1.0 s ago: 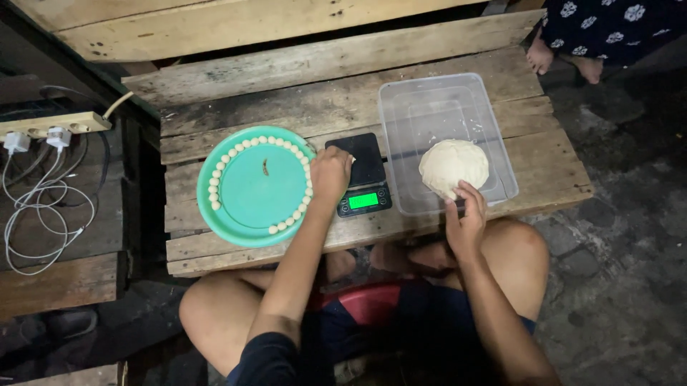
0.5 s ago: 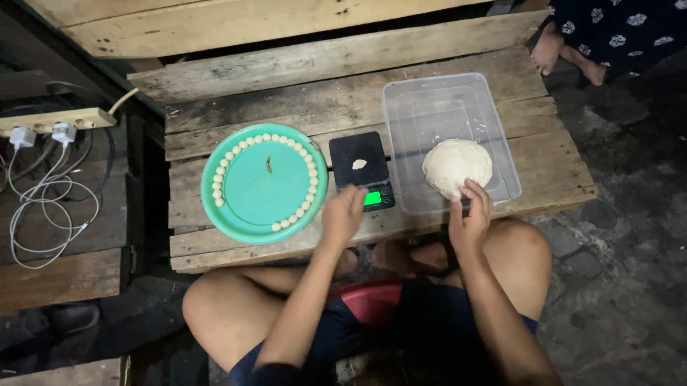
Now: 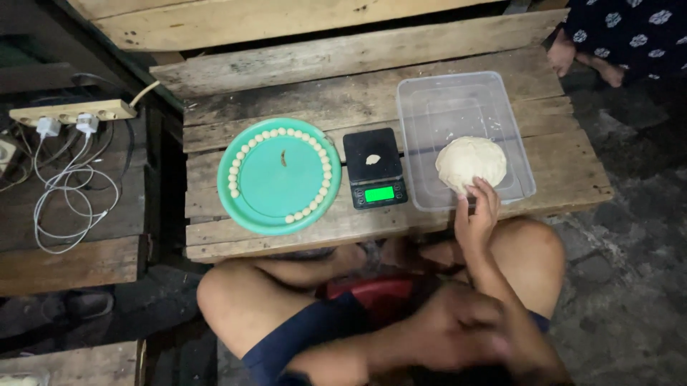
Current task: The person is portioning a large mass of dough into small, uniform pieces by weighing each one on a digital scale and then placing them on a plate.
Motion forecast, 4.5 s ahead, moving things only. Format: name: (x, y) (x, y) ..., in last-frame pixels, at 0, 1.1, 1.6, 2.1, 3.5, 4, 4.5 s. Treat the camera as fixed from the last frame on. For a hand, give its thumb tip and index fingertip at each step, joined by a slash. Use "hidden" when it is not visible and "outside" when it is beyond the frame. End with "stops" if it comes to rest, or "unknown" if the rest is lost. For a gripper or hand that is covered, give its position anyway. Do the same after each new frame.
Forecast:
left hand: (508, 346)/(510, 349) (374, 284)/(359, 296) (349, 263)/(349, 268) (336, 240)/(361, 224) (370, 311)/(395, 250) (356, 305)/(383, 248) (374, 308)/(404, 253)
right hand: (466, 196)/(467, 187) (439, 198)/(444, 198) (363, 163)/(368, 151) (354, 281)/(343, 253) (388, 344)/(386, 304) (420, 326)/(439, 247) (419, 341)/(438, 254)

